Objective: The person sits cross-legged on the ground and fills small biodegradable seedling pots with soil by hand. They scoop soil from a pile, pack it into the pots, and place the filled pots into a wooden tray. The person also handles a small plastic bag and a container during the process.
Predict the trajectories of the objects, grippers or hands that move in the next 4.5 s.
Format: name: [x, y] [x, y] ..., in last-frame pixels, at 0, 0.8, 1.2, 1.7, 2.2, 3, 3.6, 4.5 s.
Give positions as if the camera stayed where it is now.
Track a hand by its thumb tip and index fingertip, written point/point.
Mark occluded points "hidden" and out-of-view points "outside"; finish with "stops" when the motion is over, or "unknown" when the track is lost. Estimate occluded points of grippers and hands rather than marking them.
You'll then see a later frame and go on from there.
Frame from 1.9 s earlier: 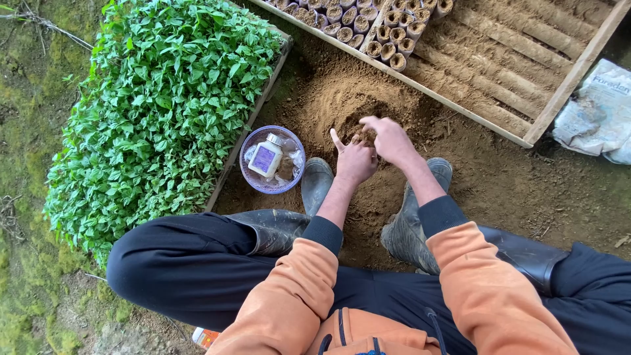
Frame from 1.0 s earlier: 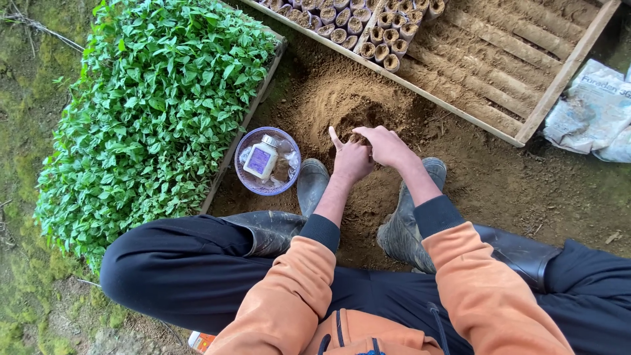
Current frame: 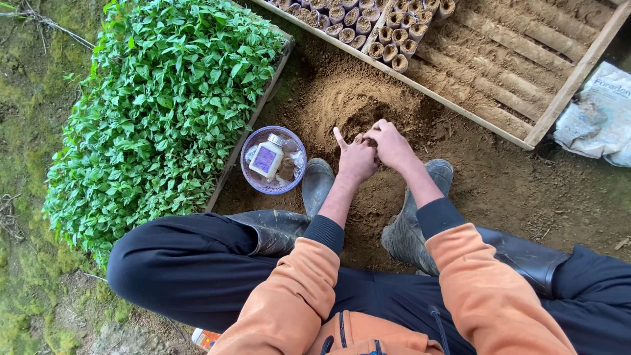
small soil-filled seedling pot: [364, 141] [364, 139] [364, 139] [365, 141] [367, 139] [364, 141] [350, 140] [361, 136]
left hand: [371, 158]/[371, 154] [371, 156]/[373, 146] [375, 154]/[373, 151] [372, 157]/[372, 151] [357, 144]/[363, 142] [352, 127]/[364, 134] [339, 129]/[352, 134] [356, 125]/[365, 128]
right hand: [376, 151]/[366, 140] [384, 145]/[365, 130] [382, 149]/[376, 123] [379, 145]/[368, 139] [377, 140]/[374, 138] [364, 147]/[362, 132] [371, 149]/[373, 125] [357, 142]/[364, 120]

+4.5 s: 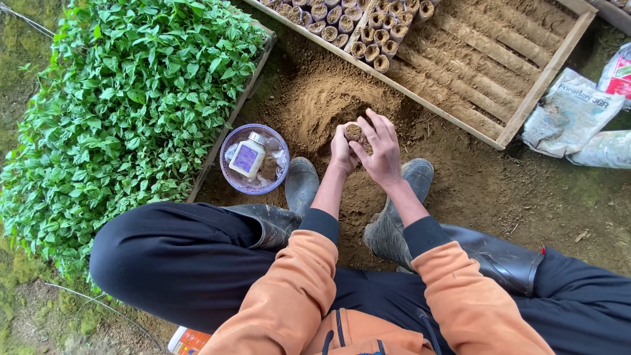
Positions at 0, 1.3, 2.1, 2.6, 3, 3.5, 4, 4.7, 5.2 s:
small soil-filled seedling pot: [353, 133] [352, 137] [353, 137] [350, 137] [348, 136] [340, 135] [344, 136] stops
left hand: [347, 123]/[355, 126] [352, 127]/[351, 140] [350, 129]/[356, 135] [347, 127]/[354, 127] [344, 124]/[352, 127] [331, 125]/[342, 130] [335, 127]/[343, 129] [339, 126]/[352, 126] [342, 128]/[349, 131]
right hand: [350, 139]/[357, 118] [368, 133]/[357, 131] [359, 143]/[356, 140] [371, 138]/[349, 132] [366, 144]/[347, 130] [358, 143]/[361, 126] [358, 132]/[357, 128] [345, 145]/[345, 128] [346, 146]/[348, 126]

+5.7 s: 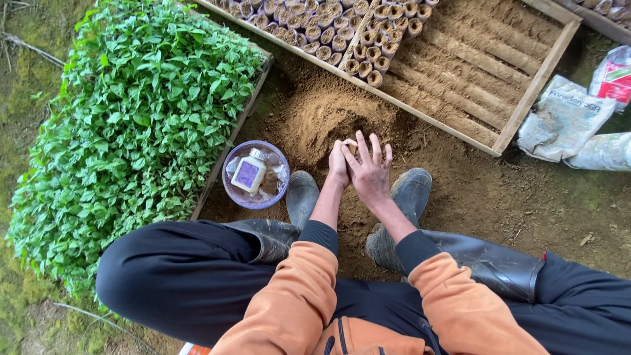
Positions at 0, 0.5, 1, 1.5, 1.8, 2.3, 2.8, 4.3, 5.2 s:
small soil-filled seedling pot: [350, 151] [347, 152] [347, 154] [353, 160] [390, 125] [411, 54] [409, 45] stops
left hand: [344, 145]/[356, 145] [342, 144]/[348, 148] [338, 146]/[351, 149] [332, 147]/[351, 145] [377, 164]/[375, 160] [379, 187]/[371, 176] [376, 186]/[368, 177] [355, 162]/[360, 161] [291, 184]/[291, 177]
right hand: [348, 159]/[344, 148] [347, 164]/[351, 142] [345, 164]/[343, 150] [353, 172]/[350, 153] [386, 136]/[384, 125] [403, 63]/[408, 47] [399, 56]/[407, 43] [366, 171]/[365, 153] [286, 171]/[287, 171]

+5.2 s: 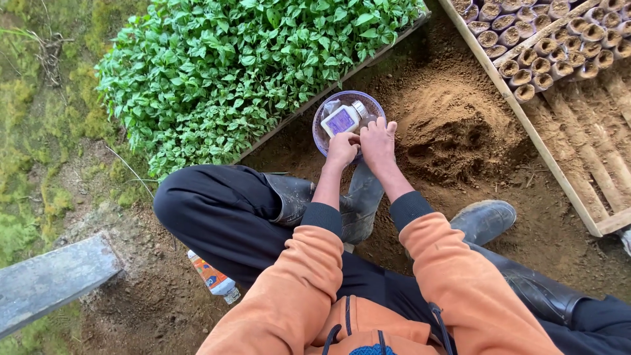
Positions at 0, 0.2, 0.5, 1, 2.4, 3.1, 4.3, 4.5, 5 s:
small clear plastic seedling bag: hidden [363, 132] [371, 129] [406, 133] [470, 164] [479, 157] [477, 161] stops
left hand: [359, 147]/[362, 141] [361, 145]/[362, 138] [369, 140]/[364, 124] [403, 136]/[403, 122] [471, 160]/[477, 145] [470, 154]/[469, 136] [458, 137]/[461, 126] [464, 138]/[470, 131] [471, 159]/[475, 140]
right hand: [365, 134]/[366, 134] [367, 127]/[365, 124] [376, 129]/[375, 121] [418, 129]/[427, 114] [480, 169]/[478, 168] [469, 161]/[476, 163] [488, 164]/[483, 166] stops

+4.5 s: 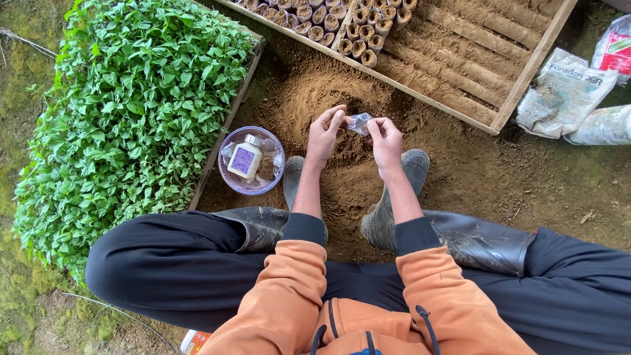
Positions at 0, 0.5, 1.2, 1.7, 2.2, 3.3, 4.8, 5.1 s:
small clear plastic seedling bag: [359, 123] [362, 125] [361, 125] [354, 123] [347, 124] [329, 104] [353, 137] [354, 136]
left hand: [340, 112]/[343, 104] [355, 125]/[350, 109] [357, 126]/[347, 103] [340, 113]/[342, 109] [350, 124]/[336, 103] [321, 97]/[299, 73] [360, 153]/[363, 153] [364, 148]/[363, 150]
right hand: [368, 121]/[366, 124] [369, 118]/[368, 121] [372, 119]/[370, 120] [363, 124]/[361, 123] [343, 132]/[344, 127] [343, 142]/[358, 114] [370, 141]/[364, 123] [369, 138]/[357, 118]

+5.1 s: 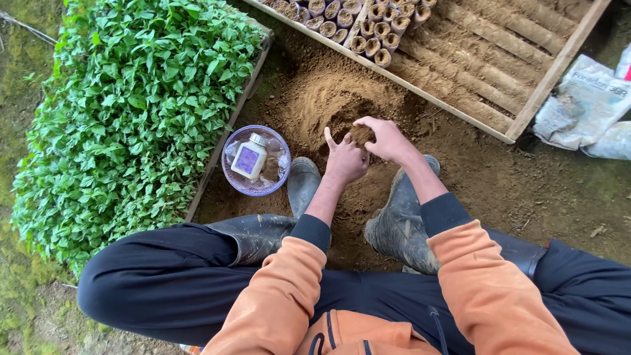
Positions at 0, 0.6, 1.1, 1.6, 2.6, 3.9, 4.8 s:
right hand: [368, 146]/[357, 125] [366, 148]/[362, 121] [368, 150]/[352, 127] [367, 158]/[372, 130] [368, 150]/[361, 124] [368, 142]/[362, 124] [367, 142]/[364, 133]

